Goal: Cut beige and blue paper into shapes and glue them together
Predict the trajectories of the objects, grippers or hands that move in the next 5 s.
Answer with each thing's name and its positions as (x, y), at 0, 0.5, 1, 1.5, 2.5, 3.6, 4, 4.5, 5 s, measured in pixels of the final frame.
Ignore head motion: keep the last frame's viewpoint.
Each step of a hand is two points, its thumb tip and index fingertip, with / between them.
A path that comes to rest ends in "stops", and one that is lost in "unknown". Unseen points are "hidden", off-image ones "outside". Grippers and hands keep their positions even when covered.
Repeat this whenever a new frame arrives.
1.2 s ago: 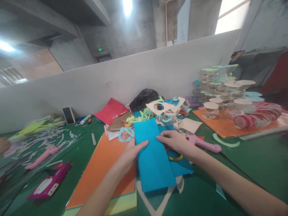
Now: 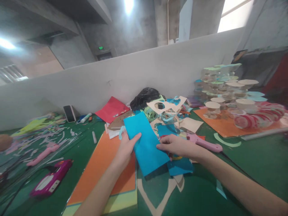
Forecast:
blue paper sheet: (146, 144) (146, 144) (153, 150) (157, 143) (152, 125) (136, 121) (135, 119) (137, 120) (139, 115)
left hand: (141, 131)/(137, 125) (142, 131)/(137, 126) (148, 135)/(145, 129) (147, 136)/(147, 141) (144, 134)/(146, 141) (130, 130)/(128, 124) (131, 129)/(132, 125) (114, 124)/(119, 121) (104, 125)/(113, 120)
right hand: (154, 146)/(169, 150) (154, 147)/(169, 151) (152, 143)/(164, 148) (156, 137)/(163, 145) (145, 138)/(153, 153) (155, 128)/(156, 139) (155, 128)/(156, 140) (154, 129)/(157, 143) (158, 125)/(157, 136)

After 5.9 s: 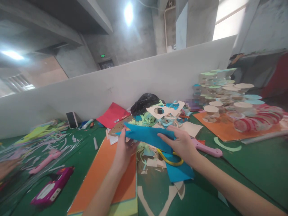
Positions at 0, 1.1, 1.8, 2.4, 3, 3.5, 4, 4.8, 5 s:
blue paper sheet: (150, 136) (149, 150) (164, 149) (140, 131) (120, 122) (118, 124) (119, 123) (125, 123) (126, 124)
scissors with yellow and red handles: (168, 155) (168, 155) (168, 155) (163, 153) (164, 147) stops
left hand: (124, 128)/(129, 129) (151, 143)/(149, 134) (140, 135)/(141, 133) (125, 131)/(121, 127) (111, 131)/(106, 127) (109, 132)/(102, 127) (110, 132)/(105, 127) (115, 132)/(110, 128) (116, 132)/(111, 128)
right hand: (159, 134)/(167, 142) (144, 148)/(148, 141) (172, 123)/(172, 123) (167, 152)/(169, 148) (167, 148)/(170, 144) (161, 151)/(172, 154) (163, 148)/(168, 154) (163, 154)/(165, 156) (162, 153)/(166, 157)

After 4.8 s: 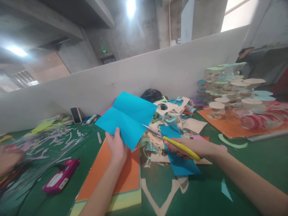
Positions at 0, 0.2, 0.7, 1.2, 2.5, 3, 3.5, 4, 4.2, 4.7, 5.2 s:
blue paper sheet: (128, 118) (129, 119) (131, 119) (129, 119) (134, 120) (137, 121) (140, 122) (141, 124) stops
right hand: (167, 149)/(168, 150) (165, 147)/(169, 151) (165, 146)/(175, 151) (164, 147)/(172, 151) unknown

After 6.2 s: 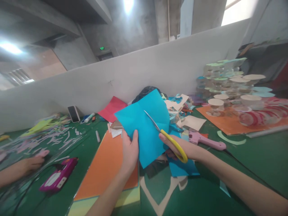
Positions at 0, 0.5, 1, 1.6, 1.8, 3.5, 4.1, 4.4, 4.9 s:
blue paper sheet: (145, 125) (146, 126) (148, 128) (150, 131) (150, 131) (143, 134) (154, 147) (154, 148) (155, 154)
scissors with yellow and red handles: (165, 135) (166, 134) (166, 133) (167, 131) (167, 130) (242, 102) (166, 126) (166, 128) (168, 129)
left hand: (136, 128)/(126, 120) (138, 128)/(127, 119) (138, 129)/(130, 121) (142, 130)/(134, 122) (141, 131)/(134, 123) (136, 130)/(132, 124) (144, 131)/(143, 127) (145, 132)/(143, 128) unknown
right hand: (157, 137)/(167, 146) (157, 136)/(166, 145) (157, 135)/(168, 146) (158, 133)/(165, 142) (158, 132)/(166, 142) (188, 109)/(187, 118) (158, 132)/(164, 129) (159, 135)/(163, 130) (157, 134)/(164, 133)

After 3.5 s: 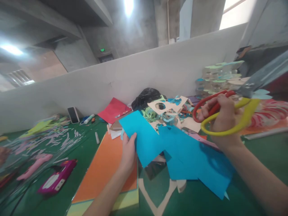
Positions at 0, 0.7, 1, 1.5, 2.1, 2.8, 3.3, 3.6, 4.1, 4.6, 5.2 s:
blue paper sheet: (143, 136) (153, 149) (154, 150) (154, 156) (154, 156) (165, 168) (144, 113) (137, 111) (136, 114) (133, 113) (142, 114)
scissors with yellow and red handles: (238, 105) (165, 128) (165, 130) (167, 131) (163, 136) (162, 140) (176, 120) (169, 131) (166, 139) stops
left hand: (135, 132)/(131, 126) (143, 133)/(143, 129) (144, 134)/(143, 130) unknown
right hand: (186, 111)/(186, 120) (157, 134)/(164, 131) (158, 137)/(162, 132) (156, 136)/(163, 135) (155, 140)/(163, 138) (156, 145)/(161, 142) (164, 118)/(166, 129) (161, 130)/(167, 144) (157, 143)/(171, 152) (158, 143)/(174, 152) (158, 142)/(174, 150)

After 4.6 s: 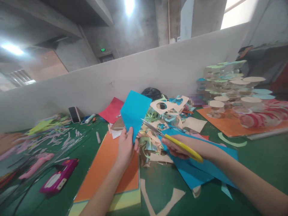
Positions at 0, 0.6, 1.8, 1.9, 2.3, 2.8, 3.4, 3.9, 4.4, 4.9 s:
blue paper sheet: (135, 112) (144, 113) (147, 118) (149, 118) (147, 120) (150, 118) (154, 124) (148, 132) (160, 139) (174, 165)
scissors with yellow and red handles: (169, 138) (170, 138) (169, 138) (168, 139) (168, 139) (168, 139) (168, 138) (170, 126) (176, 123) (198, 113)
left hand: (134, 126)/(133, 131) (141, 129)/(140, 134) (143, 131)/(140, 138) (144, 131)/(141, 138) (145, 132)/(142, 138) (146, 132)/(144, 138) (150, 136)/(148, 142) (155, 141)/(151, 134) unknown
right hand: (161, 142)/(177, 152) (161, 141)/(177, 150) (161, 144)/(174, 151) (161, 142)/(174, 150) (161, 142)/(176, 155) (160, 141)/(173, 154) (159, 139)/(178, 157) (159, 131)/(166, 139) (166, 134)/(170, 133) (182, 110)/(182, 119)

